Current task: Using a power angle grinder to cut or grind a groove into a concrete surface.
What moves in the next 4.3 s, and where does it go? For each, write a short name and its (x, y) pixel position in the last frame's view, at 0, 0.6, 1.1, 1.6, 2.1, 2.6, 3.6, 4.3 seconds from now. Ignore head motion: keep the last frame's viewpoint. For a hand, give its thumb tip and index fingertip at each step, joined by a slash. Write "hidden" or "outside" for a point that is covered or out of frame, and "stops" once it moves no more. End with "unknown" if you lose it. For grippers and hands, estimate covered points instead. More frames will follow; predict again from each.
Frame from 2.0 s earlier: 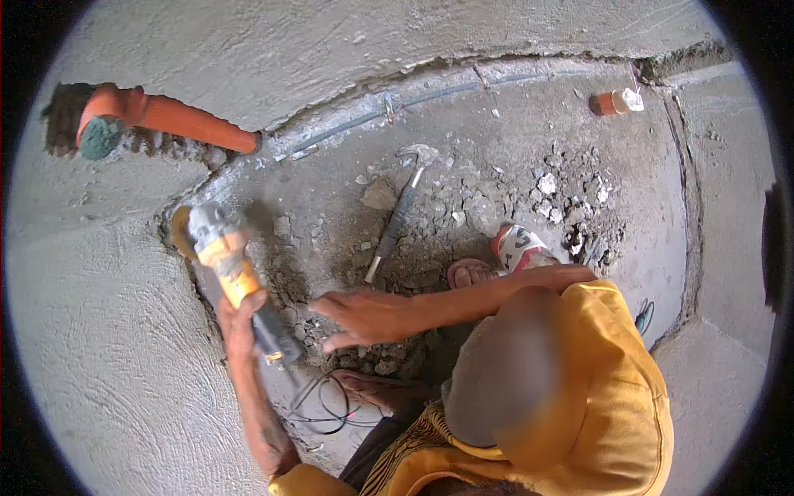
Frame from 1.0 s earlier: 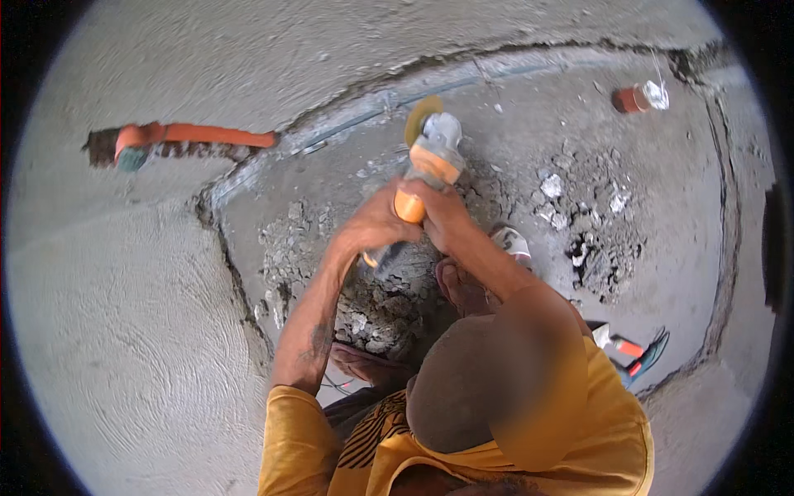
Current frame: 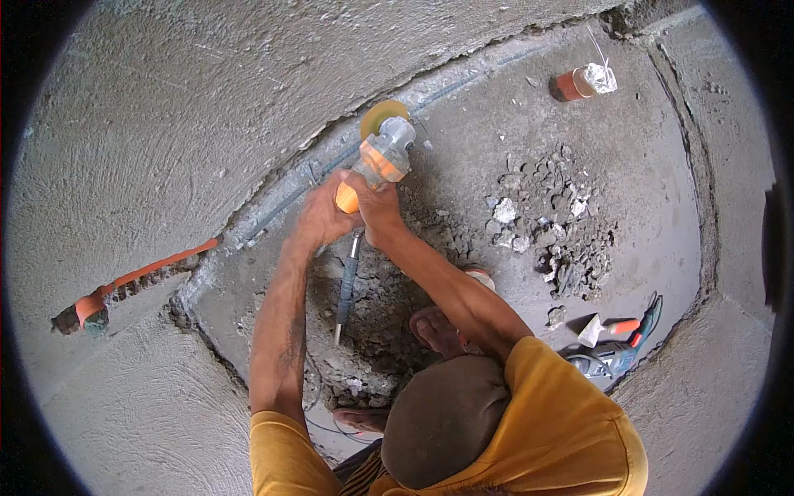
left hand: (366, 213)/(352, 182) (369, 208)/(354, 176) (372, 204)/(354, 174) (371, 206)/(357, 184) (375, 210)/(363, 188) (377, 204)/(363, 184) (381, 210)/(371, 179) (388, 213)/(383, 179)
right hand: (347, 174)/(361, 162) (349, 171)/(364, 158) (351, 167)/(365, 158) (350, 176)/(375, 164) (353, 177)/(374, 160) (353, 173)/(376, 162) (355, 176)/(378, 160) (357, 175)/(383, 158)

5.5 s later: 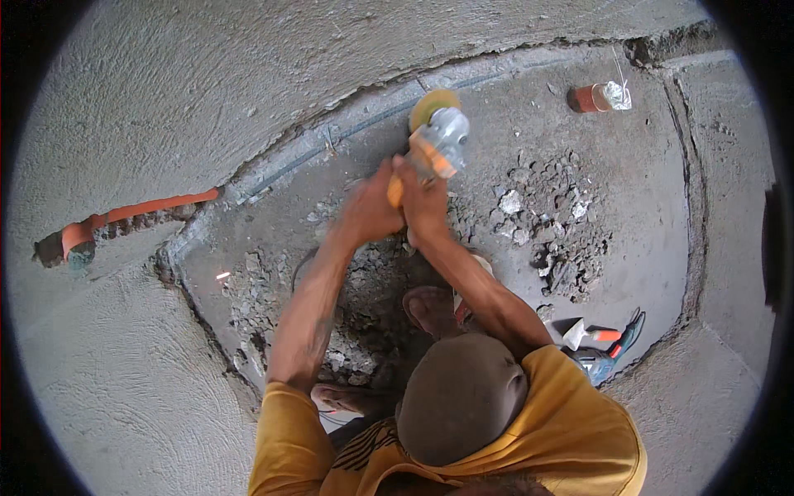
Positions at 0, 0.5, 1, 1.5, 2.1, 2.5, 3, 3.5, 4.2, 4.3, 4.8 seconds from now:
orange and grey angle grinder: (414, 171) (296, 275) (239, 317) (243, 416) (289, 486) (310, 477) (546, 404) (642, 263) (611, 175) (622, 179) (562, 159)
left hand: (409, 205)/(396, 171) (318, 305)/(306, 275) (247, 359)/(239, 327) (271, 463)/(252, 433) outside/(293, 493) outside/(320, 489) (570, 451)/(513, 429) (671, 301)/(633, 288) (628, 202)/(592, 203) (644, 206)/(610, 202) (590, 177)/(565, 170)
right hand: (401, 163)/(413, 153) (317, 305)/(329, 271) (273, 495)/(295, 461) (343, 461)/(358, 434) outside outside (729, 410)/(708, 400) (739, 239)/(731, 252) (641, 176)/(604, 178) (644, 182)/(612, 176) (564, 171)/(554, 151)

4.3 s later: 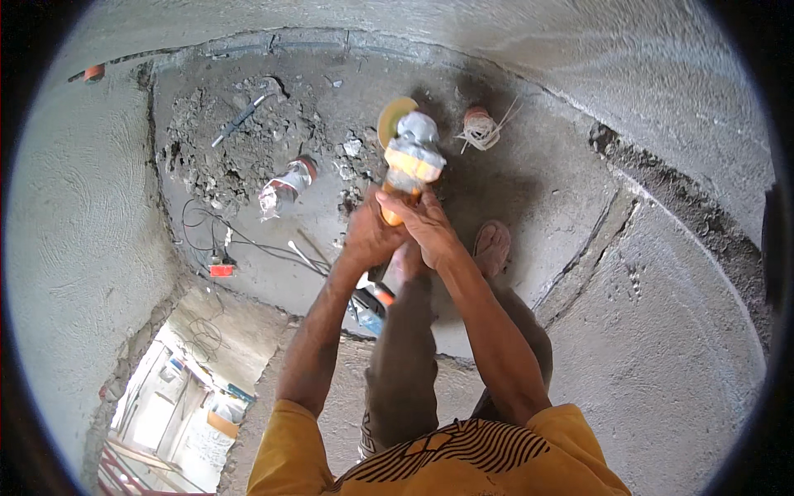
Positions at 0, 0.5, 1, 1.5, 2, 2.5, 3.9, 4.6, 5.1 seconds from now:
orange and grey angle grinder: (402, 184) (402, 141) (403, 117) (407, 109) (406, 106) (409, 105) (398, 116) stops
left hand: (414, 219)/(389, 193) (414, 169)/(400, 151) (417, 142)/(401, 124) (420, 134)/(400, 119) (422, 132)/(403, 118) (424, 129)/(407, 117) (411, 136)/(398, 119) stops
right hand: (385, 193)/(404, 177) (387, 149)/(406, 133) (388, 123)/(409, 108) (392, 117)/(409, 105) (390, 115)/(402, 101) (394, 113)/(409, 98) (382, 122)/(402, 109) (382, 116)/(409, 105) (383, 116)/(409, 108)

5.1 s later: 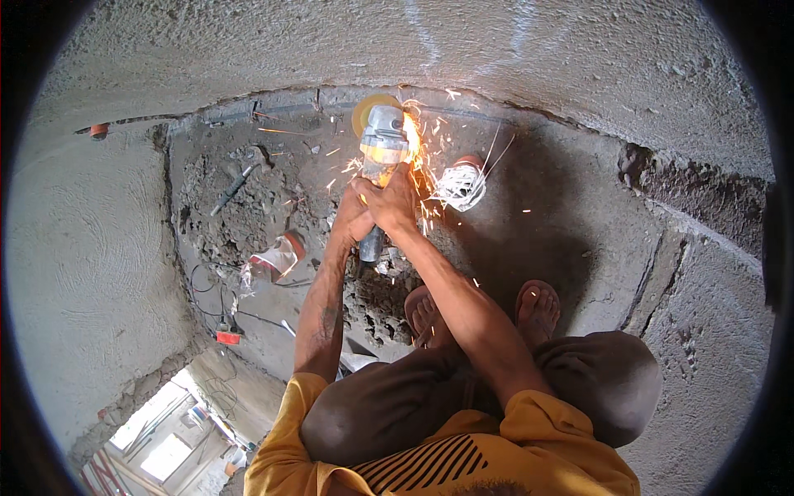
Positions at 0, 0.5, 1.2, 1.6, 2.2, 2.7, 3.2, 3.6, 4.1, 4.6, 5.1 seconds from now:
orange and grey angle grinder: (380, 174) (380, 170) (356, 209) (358, 211) (349, 245) (542, 258) (512, 201) (498, 187) (504, 178) (509, 181) (508, 186)
left hand: (393, 199)/(384, 186) (391, 197)/(382, 192) (377, 238)/(363, 215) (377, 239)/(360, 219) (366, 277)/(341, 235) (515, 296)/(522, 255) (512, 235)/(511, 213) (508, 220)/(501, 201) (515, 212)/(509, 196) (530, 210)/(520, 197) (524, 212)/(516, 200)
right hand: (358, 183)/(392, 170) (360, 182)/(391, 167) (342, 218)/(373, 201) (341, 220)/(371, 200) (324, 265)/(351, 223) (513, 258)/(531, 242) (493, 209)/(519, 198) (482, 196)/(508, 187) (485, 186)/(507, 178) (493, 189)/(513, 177) (495, 189)/(512, 182)

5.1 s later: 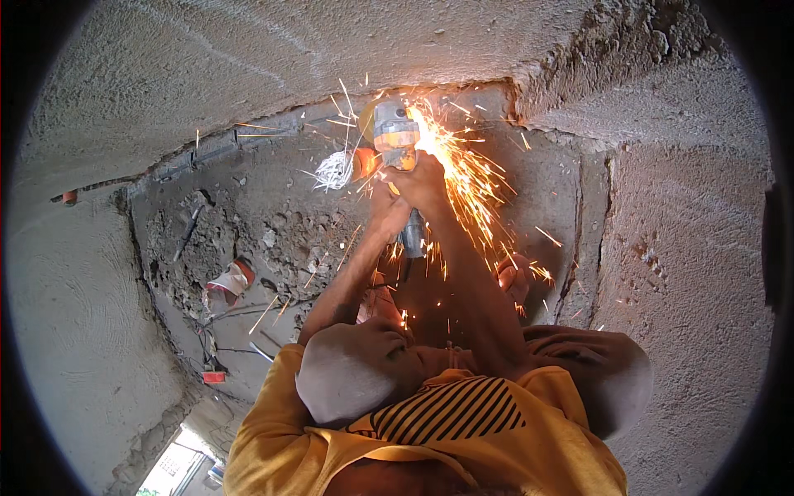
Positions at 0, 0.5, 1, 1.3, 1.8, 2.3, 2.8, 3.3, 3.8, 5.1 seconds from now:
orange and grey angle grinder: (399, 164) (407, 163) (394, 169) (394, 165) (395, 161) (413, 179) (427, 170) (427, 167) (425, 165) (421, 187)
left hand: (418, 181)/(412, 174) (418, 189)/(416, 180) (411, 195)/(410, 182) (411, 190)/(410, 178) (415, 184)/(410, 177) (425, 205)/(423, 196) (437, 198)/(441, 190) (437, 194)/(440, 185) (435, 194)/(436, 183) (424, 217)/(427, 203)
right hand: (387, 170)/(406, 161) (389, 176)/(401, 166) (380, 182)/(404, 169) (383, 177)/(405, 164) (386, 172)/(405, 160) (401, 184)/(425, 177) (411, 178)/(437, 172) (410, 176)/(438, 170) (412, 176)/(434, 167) (401, 192)/(427, 187)

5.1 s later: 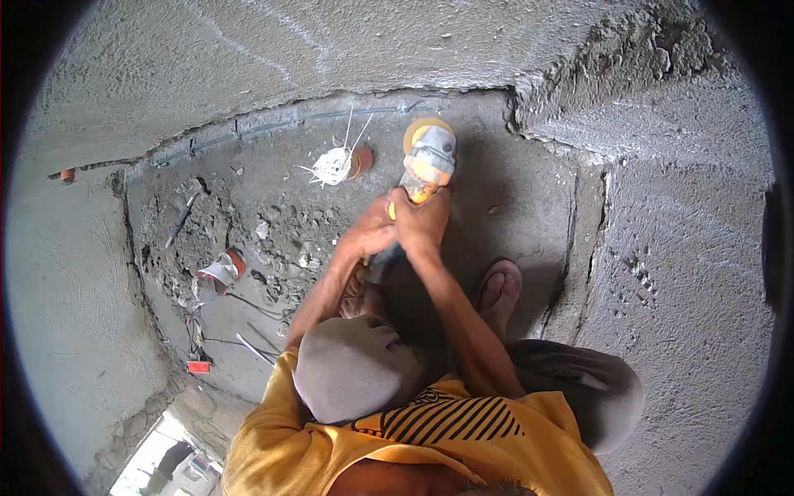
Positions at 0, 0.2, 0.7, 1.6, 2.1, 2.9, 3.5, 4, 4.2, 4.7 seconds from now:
orange and grey angle grinder: (417, 188) (407, 210) (342, 223) (221, 255) (220, 249) (225, 266) (235, 274) (247, 271) (247, 274) (253, 270)
left hand: (418, 218)/(421, 205) (399, 243)/(399, 222) (341, 275)/(356, 220) (233, 273)/(249, 262) (238, 263)/(240, 251) (241, 284)/(248, 262) (250, 286)/(255, 275) (263, 287)/(267, 275) (263, 289)/(267, 276) (272, 288)/(273, 272)
right hand: (397, 192)/(422, 188) (390, 207)/(417, 208) (301, 294)/(368, 234) (283, 321)/(257, 313) (259, 322)/(262, 265) (270, 333)/(271, 280) (236, 406)/(244, 393) (239, 420)/(237, 404) (232, 423)/(234, 406) (225, 412)/(237, 395)

